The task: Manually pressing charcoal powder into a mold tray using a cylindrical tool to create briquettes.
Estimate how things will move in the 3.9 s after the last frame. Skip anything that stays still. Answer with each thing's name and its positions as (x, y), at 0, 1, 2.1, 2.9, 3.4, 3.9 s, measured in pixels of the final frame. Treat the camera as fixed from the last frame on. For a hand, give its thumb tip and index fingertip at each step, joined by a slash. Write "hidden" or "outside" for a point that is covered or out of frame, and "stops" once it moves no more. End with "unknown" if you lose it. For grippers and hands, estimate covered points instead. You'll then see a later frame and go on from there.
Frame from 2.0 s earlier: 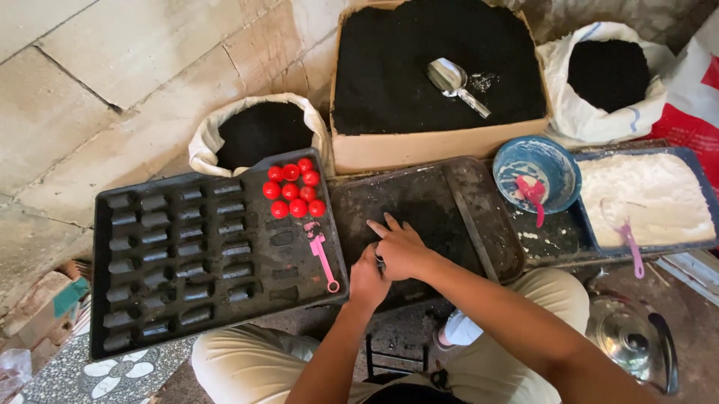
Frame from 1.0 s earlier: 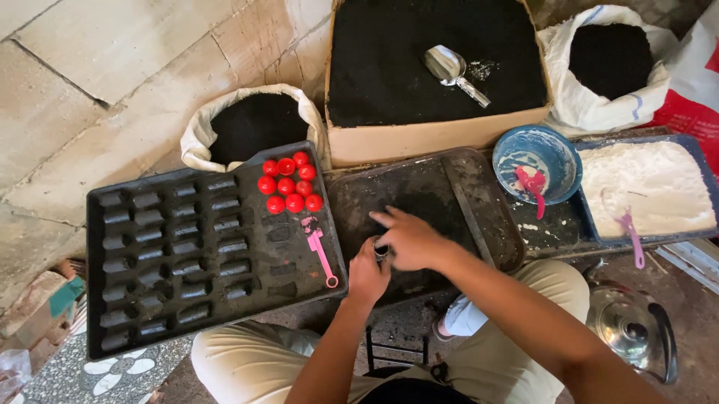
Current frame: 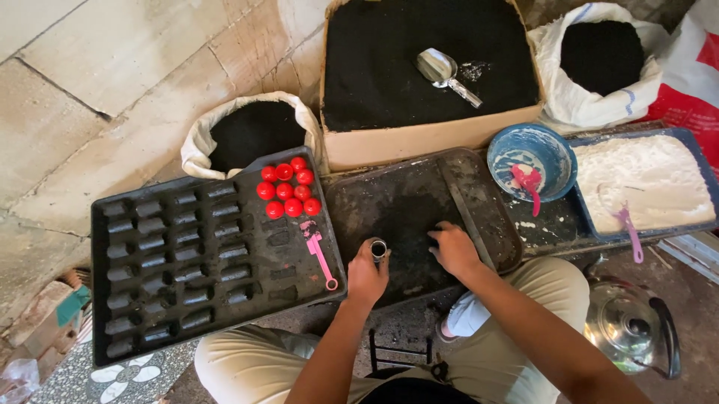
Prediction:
right hand: (432, 248)/(429, 234) (379, 239)/(380, 230) (378, 246)/(375, 240) (377, 251)/(374, 238) (380, 247)/(375, 243) (391, 267)/(382, 258)

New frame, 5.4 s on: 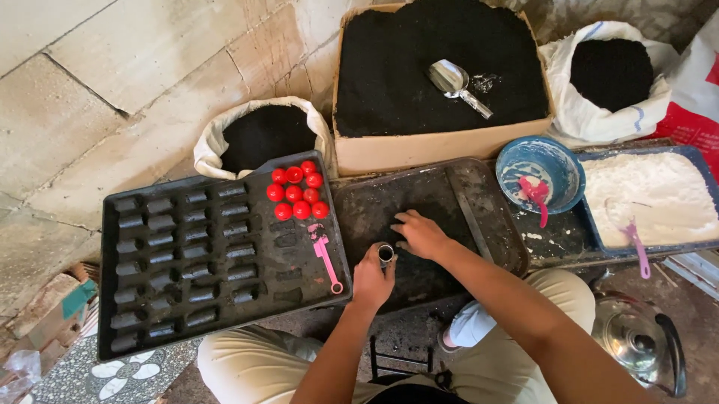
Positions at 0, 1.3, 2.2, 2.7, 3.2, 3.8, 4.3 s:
right hand: (400, 245)/(394, 229) (383, 245)/(386, 234) (387, 247)/(384, 238) (403, 232)/(402, 224) (398, 242)/(391, 232) (393, 240)/(403, 250) (396, 226)/(400, 216)

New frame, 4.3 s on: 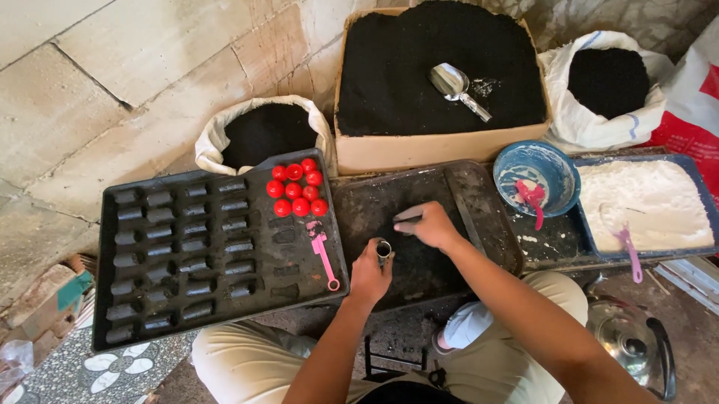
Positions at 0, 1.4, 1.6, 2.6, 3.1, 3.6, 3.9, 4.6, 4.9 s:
right hand: (395, 226)/(399, 216) (387, 244)/(383, 236) (393, 252)/(382, 245) (398, 264)/(389, 258) (400, 264)/(388, 258) (398, 261)/(391, 254) (399, 266)/(390, 256) (395, 270)/(389, 259) (398, 261)/(396, 252)

